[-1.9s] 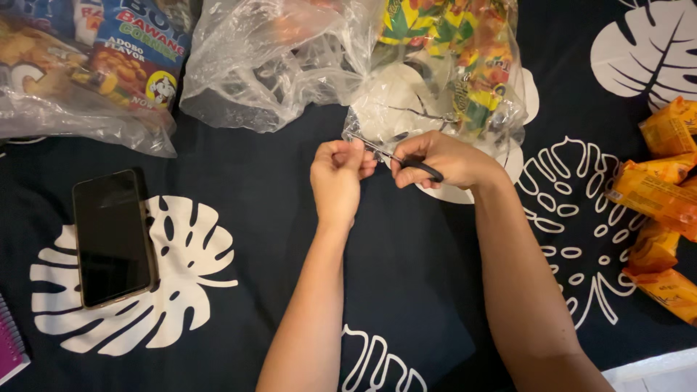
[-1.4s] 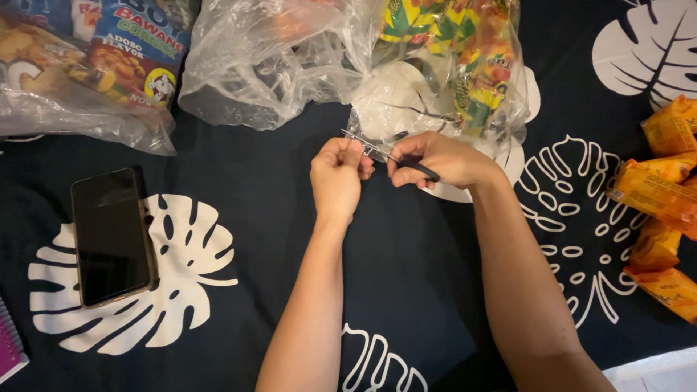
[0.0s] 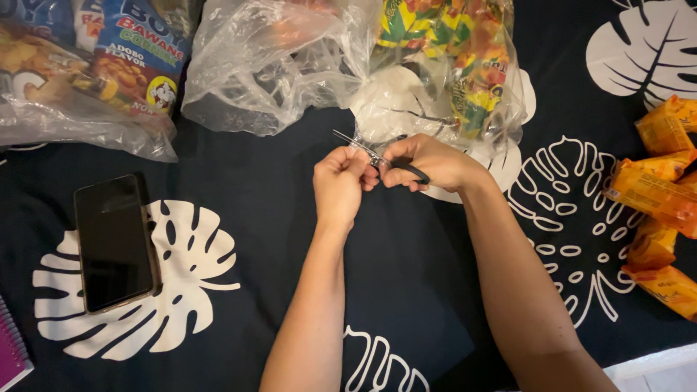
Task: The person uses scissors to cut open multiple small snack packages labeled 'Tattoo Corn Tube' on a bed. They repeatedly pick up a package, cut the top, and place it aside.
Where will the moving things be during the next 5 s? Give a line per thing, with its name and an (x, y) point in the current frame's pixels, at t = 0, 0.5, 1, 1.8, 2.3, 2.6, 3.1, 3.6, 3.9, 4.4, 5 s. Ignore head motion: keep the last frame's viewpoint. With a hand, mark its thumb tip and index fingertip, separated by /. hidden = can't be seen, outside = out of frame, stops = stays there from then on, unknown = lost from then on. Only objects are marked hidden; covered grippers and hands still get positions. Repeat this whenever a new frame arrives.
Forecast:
black-handled scissors: (383, 159) (380, 155) (364, 177) (366, 195) stops
clear plastic bag of Tattoos packets: (438, 76) (436, 75) (448, 65) stops
small clear plastic scrap: hidden hidden (301, 139) (318, 131) (338, 127) (350, 125) (368, 122) (367, 136) stops
left hand: (363, 147)/(370, 160) (365, 151)/(372, 162) (278, 134)/(277, 138) (309, 123)/(314, 114) (392, 148)/(389, 130) (399, 148)/(376, 103) (361, 130)/(364, 108) (367, 138)/(361, 128) (358, 136)/(361, 119) (358, 135)/(362, 117) (371, 142)/(367, 117)
right hand: (383, 182)/(386, 178) (380, 180)/(387, 176) (371, 213)/(368, 186) (323, 138)/(319, 116) (441, 172)/(420, 154) (447, 114)/(467, 45) (390, 153)/(377, 129) (397, 161)/(388, 141) (382, 159)/(374, 131) (374, 152)/(369, 136) (373, 154)/(368, 138)

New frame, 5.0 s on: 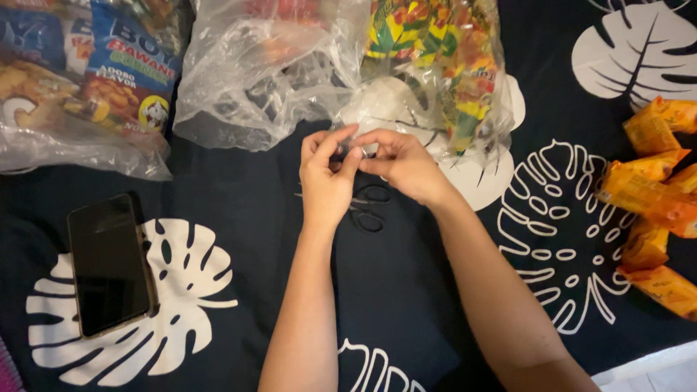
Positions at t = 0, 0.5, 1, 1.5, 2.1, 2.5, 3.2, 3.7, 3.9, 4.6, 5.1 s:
Tattoos corn tube packet: (469, 102) (469, 102) (469, 102) (469, 102) (469, 102) (469, 102) (469, 102) (488, 79) (486, 79) (487, 86) (471, 147)
clear plastic bag of Tattoos packets: (429, 82) (429, 82) (429, 82) (429, 82) (429, 82) (435, 76) (444, 72) (444, 73) (442, 73) (440, 73) (442, 59)
left hand: (359, 152)/(353, 128) (360, 152)/(354, 136) (356, 154)/(364, 134) (354, 150)/(352, 145) (318, 137)/(321, 134) (343, 141)/(322, 118) (357, 145)/(328, 116) (357, 145)/(328, 117) (357, 146)/(329, 118) (394, 174)/(375, 123) (393, 179)/(381, 137)
right hand: (361, 164)/(356, 148) (358, 159)/(360, 159) (356, 161)/(360, 160) (359, 163)/(361, 161) (367, 180)/(369, 179) (415, 119)/(418, 111) (453, 136)/(432, 125) (435, 148)/(451, 110) (435, 148)/(450, 112) (452, 129)/(462, 93) (413, 172)/(424, 146)

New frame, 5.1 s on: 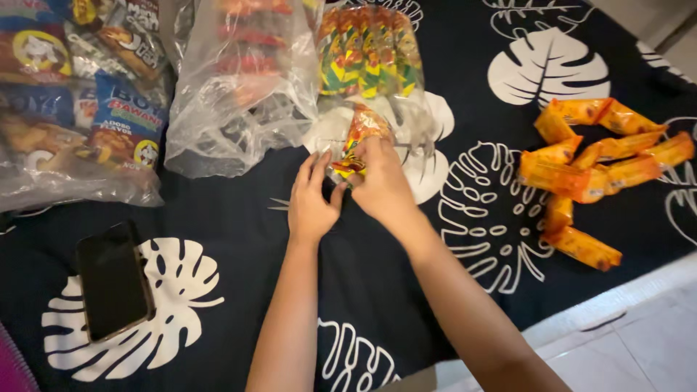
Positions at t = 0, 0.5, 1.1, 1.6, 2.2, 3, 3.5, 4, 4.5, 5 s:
black-handled scissors: (281, 205) (281, 205) (281, 205) (281, 205) (281, 205) (283, 210) (297, 215) stops
metal hole punch: hidden hidden hidden hidden hidden hidden hidden hidden (443, 81) (294, 195)
Tattoos corn tube packet: (360, 142) (306, 185) (169, 185) (158, 192) (180, 183) (162, 177) (192, 174) (205, 173) (194, 170) (165, 167)
clear plastic bag of Tattoos packets: (372, 87) (367, 103) stops
left hand: (344, 185)/(328, 151) (254, 183)/(290, 172) (226, 192)/(230, 181) (198, 187)/(204, 176) (255, 222)/(242, 200) (214, 209)/(218, 196) (235, 211)/(229, 191) (250, 208)/(237, 189) (253, 207)/(233, 183) (232, 203)/(207, 182)
right hand: (355, 175)/(360, 154) (331, 177)/(318, 167) (246, 203)/(253, 170) (266, 216)/(261, 195) (278, 191)/(267, 182) (310, 230)/(308, 203) (428, 134)/(423, 127) (420, 145)/(443, 141) (448, 99)/(453, 77) (296, 185)/(282, 173)

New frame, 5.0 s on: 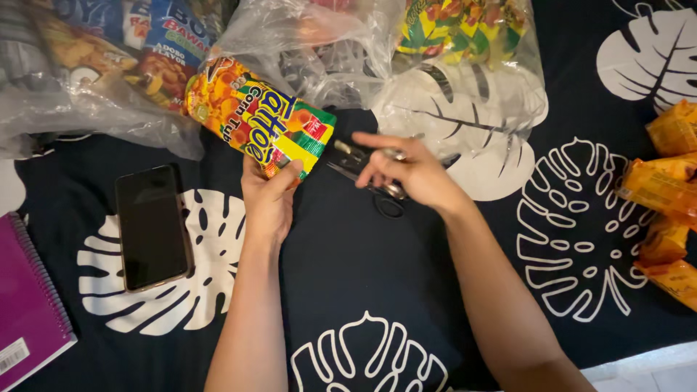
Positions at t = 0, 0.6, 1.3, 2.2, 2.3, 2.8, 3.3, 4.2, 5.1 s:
metal hole punch: (368, 167) (350, 173) (314, 172) (310, 167) (310, 167) (305, 170) (325, 153) (312, 166) (321, 173)
Tattoos corn tube packet: (258, 118) (259, 121) (245, 108) (238, 104) (239, 103) (255, 111) (219, 122) (252, 119) (251, 119)
left hand: (299, 164)/(274, 136) (300, 164)/(275, 135) (297, 159)/(263, 128) (296, 159)/(262, 129) (296, 159)/(262, 129) (288, 166)/(270, 135) (249, 173)/(277, 123) (303, 162)/(277, 138) (305, 166)/(278, 143)
right hand: (375, 156)/(357, 139) (361, 188)/(369, 167) (335, 187)/(342, 166) (334, 179)/(344, 166) (335, 179)/(343, 165) (335, 182)/(335, 160) (340, 167)/(336, 157) (338, 179)/(347, 168) (325, 199)/(352, 183)

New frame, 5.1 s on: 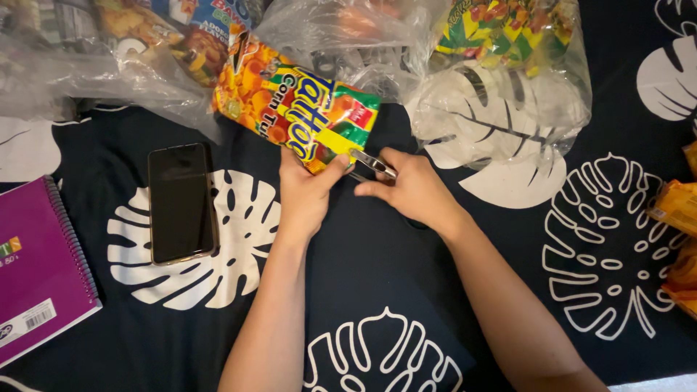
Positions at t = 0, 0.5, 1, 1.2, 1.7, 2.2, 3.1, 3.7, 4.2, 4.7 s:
metal hole punch: (374, 163) (373, 162) (374, 164) (374, 164) (378, 172) (408, 173) stops
Tattoos corn tube packet: (295, 105) (298, 95) (295, 95) (294, 94) (294, 101) (310, 101) (359, 140) (276, 113) (283, 113) (274, 118)
left hand: (344, 157)/(318, 131) (347, 156)/(320, 125) (347, 160)/(319, 127) (348, 158)/(320, 127) (345, 156)/(317, 129) (365, 163)/(333, 124) (333, 166)/(306, 127) (268, 144)/(256, 132) (312, 143)/(222, 162) (374, 150)/(327, 117)
right hand: (358, 192)/(386, 178) (355, 182)/(380, 176) (386, 175)/(372, 152) (382, 176)/(378, 153) (370, 189)/(388, 155) (374, 154)/(372, 143) (437, 127)/(440, 130) (437, 117)/(441, 106) (494, 127)/(499, 101) (508, 59)/(517, 35)

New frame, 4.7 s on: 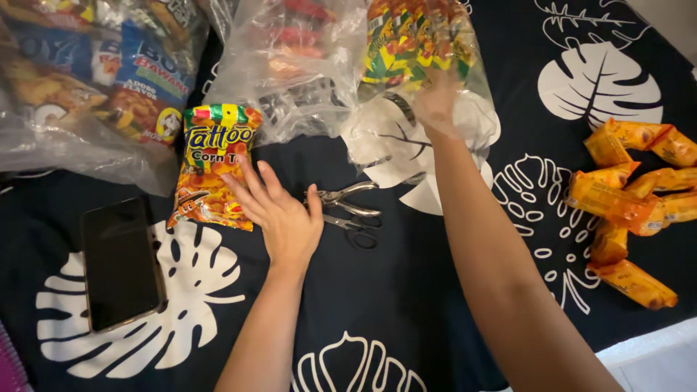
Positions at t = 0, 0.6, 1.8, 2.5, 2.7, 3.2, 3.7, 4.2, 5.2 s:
metal hole punch: (342, 198) (342, 198) (342, 198) (342, 198) (342, 198) (342, 198) (342, 198) (328, 212) (326, 220)
Tattoos corn tube packet: (440, 46) (444, 56) (319, 218) (264, 157) (271, 162) (274, 163) (278, 161) (267, 153) (264, 150)
left hand: (312, 187)/(257, 165) (310, 189)/(261, 159) (290, 212)/(307, 204) (272, 186)/(252, 157) (283, 194)/(257, 159) (295, 218)/(270, 172) (301, 213)/(286, 184) (288, 201)/(268, 173) (280, 197)/(264, 172)
right hand: (425, 86)/(427, 65) (417, 98)/(439, 66) (291, 300)/(272, 295) (322, 195)/(320, 168) (314, 204)/(313, 172) (332, 192)/(329, 177) (332, 190)/(331, 172) (344, 235)/(345, 198) (347, 208)/(341, 216)

